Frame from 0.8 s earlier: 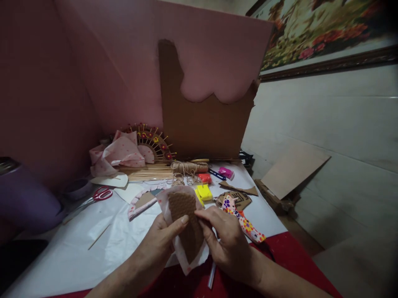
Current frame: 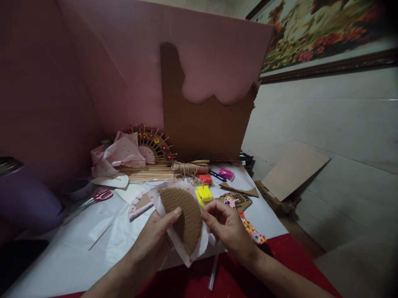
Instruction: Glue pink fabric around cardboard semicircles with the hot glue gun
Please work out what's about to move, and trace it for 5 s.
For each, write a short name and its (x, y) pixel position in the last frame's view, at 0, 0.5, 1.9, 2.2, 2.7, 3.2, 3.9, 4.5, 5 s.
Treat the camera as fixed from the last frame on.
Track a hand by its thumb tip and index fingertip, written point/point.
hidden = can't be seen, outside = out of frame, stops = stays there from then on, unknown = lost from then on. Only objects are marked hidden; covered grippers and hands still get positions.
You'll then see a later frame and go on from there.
cardboard semicircle with pink fabric: (183, 220) (184, 223) (169, 210) (172, 211) (175, 214) (176, 214) (179, 218) (181, 218) (183, 221)
floral patterned hot glue gun: (241, 218) (241, 218) (245, 217) (256, 211) (236, 208) (224, 210) (221, 218) (224, 215) (224, 216)
left hand: (184, 208)/(187, 204) (189, 212)/(191, 207) (174, 204)/(173, 194) (177, 206)/(175, 192) (178, 206)/(178, 196) (176, 203)/(177, 195) (183, 208)/(187, 205) (185, 209)/(190, 204) (186, 211)/(192, 206)
right hand: (202, 212)/(204, 217) (202, 223)/(197, 224) (252, 224)/(243, 206) (253, 221)/(249, 204) (237, 210)/(230, 219) (218, 229)/(215, 227) (213, 233)/(218, 244) (216, 230)/(227, 243) (216, 229)/(229, 242)

